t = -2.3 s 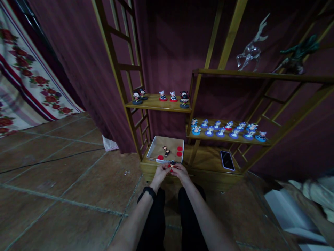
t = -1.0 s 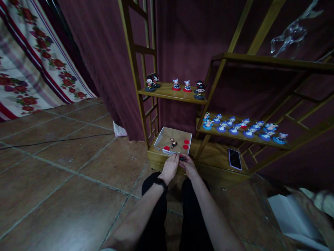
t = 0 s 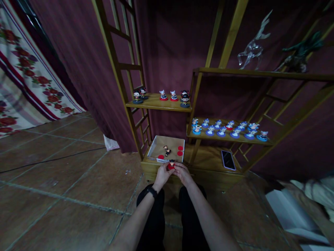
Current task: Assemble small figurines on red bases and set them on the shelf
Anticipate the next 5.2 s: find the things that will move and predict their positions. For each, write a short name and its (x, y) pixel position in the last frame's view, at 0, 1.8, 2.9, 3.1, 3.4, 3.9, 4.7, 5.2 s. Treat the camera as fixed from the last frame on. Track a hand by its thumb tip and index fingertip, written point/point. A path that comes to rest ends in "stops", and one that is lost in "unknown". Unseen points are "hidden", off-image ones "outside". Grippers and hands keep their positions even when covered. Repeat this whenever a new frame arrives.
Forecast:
small black-haired figurine on red base: (171, 165) hidden (153, 94) stops
round red base: (180, 153) (180, 153) (180, 153) (180, 153) (180, 153) (180, 153) (172, 149) (167, 147)

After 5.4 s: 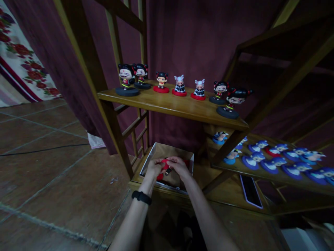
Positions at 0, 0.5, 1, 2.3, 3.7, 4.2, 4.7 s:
round red base: (164, 162) (156, 158) (162, 161) (164, 161) (165, 165) (167, 167) hidden
small black-haired figurine: (170, 167) (169, 167) (169, 158) (168, 162) (167, 159) (169, 160) (179, 171)
left hand: (167, 163)/(166, 161) (155, 161)/(154, 158) (162, 162)/(161, 160) (167, 160)/(166, 161) (167, 161)/(164, 161) (167, 162)/(165, 160) (174, 175)/(176, 168)
right hand: (168, 161)/(167, 159) (169, 167)/(171, 167) (170, 159)/(169, 157) (169, 163)/(166, 160) (168, 162)/(168, 160) (170, 163)/(169, 160) (179, 175)/(179, 165)

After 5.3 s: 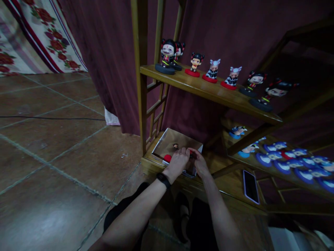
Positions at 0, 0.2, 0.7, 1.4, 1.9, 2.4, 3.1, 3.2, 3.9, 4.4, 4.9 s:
small black-haired figurine: (192, 156) (191, 157) (188, 149) (188, 147) (182, 146) (191, 150) (189, 147) (189, 147) (187, 147) stops
left hand: (185, 157)/(189, 153) (186, 157)/(189, 154) (186, 152)/(186, 150) (186, 149)/(184, 149) (182, 148)/(182, 147) (184, 147)/(183, 147) (185, 150)/(182, 149) (186, 150)/(183, 148) (186, 150)/(182, 148) (188, 151)/(185, 151) (185, 152)/(186, 151)
right hand: (190, 159)/(189, 150) (189, 159)/(189, 150) (189, 153)/(189, 148) (192, 150)/(190, 147) (192, 149)/(190, 148) (191, 150)/(189, 149) (190, 150)/(189, 149) (190, 150)/(190, 149) (187, 152)/(186, 149) stops

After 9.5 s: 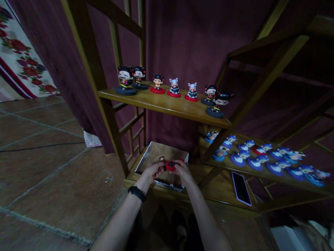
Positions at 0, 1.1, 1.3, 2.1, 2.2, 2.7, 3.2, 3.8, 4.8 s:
round red base: (170, 167) (168, 168) (167, 168) (172, 201) (173, 211) (174, 219) (175, 211) (167, 210) (167, 217)
small black-haired figurine: (171, 164) (169, 163) (169, 163) (174, 191) (175, 201) (180, 222) (179, 218) (172, 208) (168, 207)
left hand: (166, 163)/(166, 166) (172, 167)/(169, 165) (171, 166)/(168, 163) (175, 198)/(173, 193) (176, 209)/(174, 201) (175, 227)/(177, 213) (170, 224)/(177, 209) (170, 214)/(171, 206) (167, 212)/(165, 208)
right hand: (173, 163)/(172, 163) (169, 167)/(171, 165) (169, 166)/(172, 166) (176, 199)/(176, 194) (177, 212)/(177, 204) (179, 232)/(180, 212) (178, 225)/(180, 206) (174, 219)/(175, 204) (170, 213)/(169, 207)

